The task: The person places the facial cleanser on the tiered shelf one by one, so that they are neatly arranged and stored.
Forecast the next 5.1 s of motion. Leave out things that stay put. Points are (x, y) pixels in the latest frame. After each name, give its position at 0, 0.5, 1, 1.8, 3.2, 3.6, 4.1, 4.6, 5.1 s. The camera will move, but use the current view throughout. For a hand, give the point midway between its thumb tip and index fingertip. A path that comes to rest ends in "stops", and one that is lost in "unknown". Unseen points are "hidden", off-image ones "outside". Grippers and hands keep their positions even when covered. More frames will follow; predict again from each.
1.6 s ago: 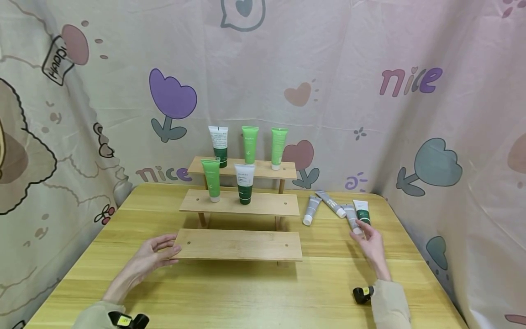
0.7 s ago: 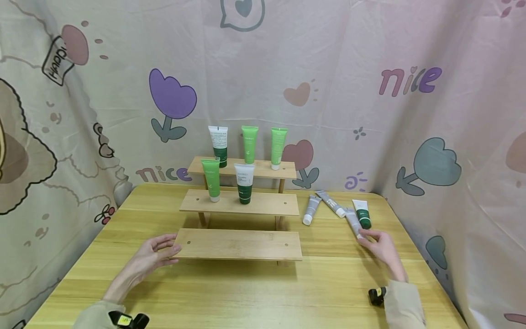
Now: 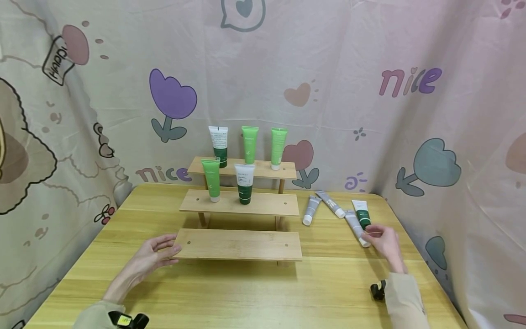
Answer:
gray cleanser tube with white cap: (358, 228) (356, 235) (355, 235) (354, 231) (337, 202) (325, 195) (314, 189) (306, 188) (297, 186)
right hand: (362, 235) (369, 241) (360, 238) (357, 236) (338, 212) (327, 205) (313, 200) (301, 197) (290, 192)

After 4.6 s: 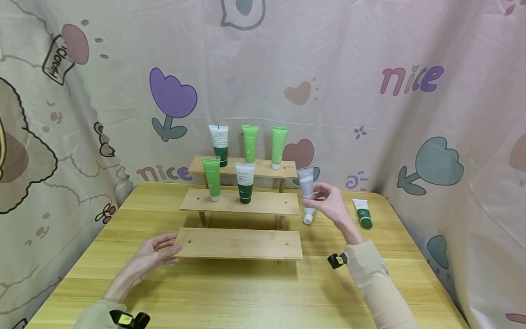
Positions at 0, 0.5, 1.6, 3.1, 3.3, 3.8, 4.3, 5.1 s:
gray cleanser tube with white cap: (307, 187) (297, 185) (283, 182) (277, 184) stops
right hand: (302, 197) (291, 191) (276, 189) (271, 190) (271, 190) (271, 190) (275, 192) (300, 196)

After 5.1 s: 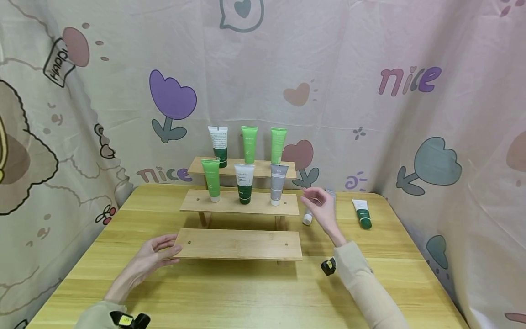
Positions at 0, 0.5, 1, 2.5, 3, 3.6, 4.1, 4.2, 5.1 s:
gray cleanser tube with white cap: (309, 215) (309, 215) (313, 211) (322, 218) (324, 223) (322, 221) (322, 223) (322, 223) (321, 215)
right hand: (299, 196) (308, 208) (308, 213) (325, 224) (327, 227) (326, 230) (325, 230) (325, 230) (323, 223)

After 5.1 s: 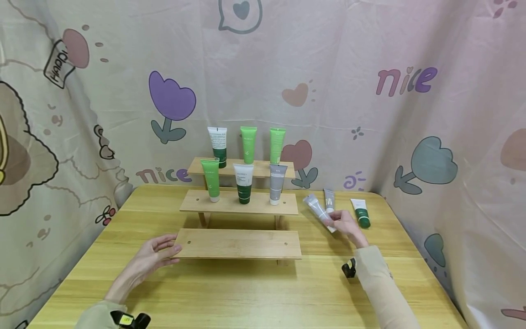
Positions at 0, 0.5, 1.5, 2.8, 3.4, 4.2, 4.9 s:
gray cleanser tube with white cap: (320, 213) (321, 201) (322, 183) (291, 189) (266, 199) (237, 210) (220, 217)
right hand: (322, 222) (323, 212) (319, 193) (283, 200) (259, 210) (230, 222) (213, 228)

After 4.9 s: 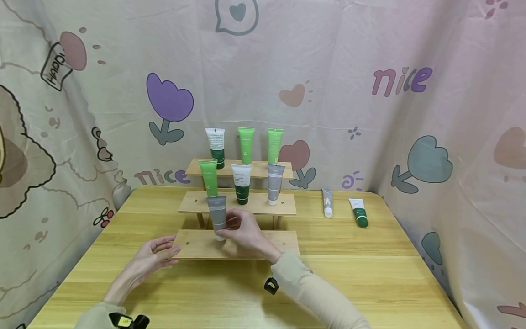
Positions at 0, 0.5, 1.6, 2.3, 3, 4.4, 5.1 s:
gray cleanser tube with white cap: (218, 218) (213, 220) (204, 225) stops
right hand: (212, 228) (206, 231) (199, 235) (198, 234) (215, 228) (306, 209) (326, 209)

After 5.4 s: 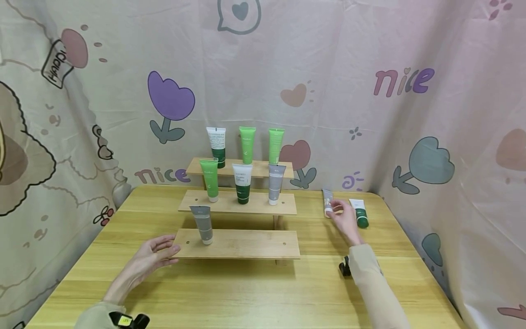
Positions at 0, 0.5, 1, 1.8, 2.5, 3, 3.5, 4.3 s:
gray cleanser tube with white cap: (328, 203) (327, 203) (327, 202) (323, 207) (328, 214) (328, 214) (328, 214) (326, 207)
right hand: (326, 209) (325, 210) (324, 210) (329, 214) (335, 223) (331, 219) stops

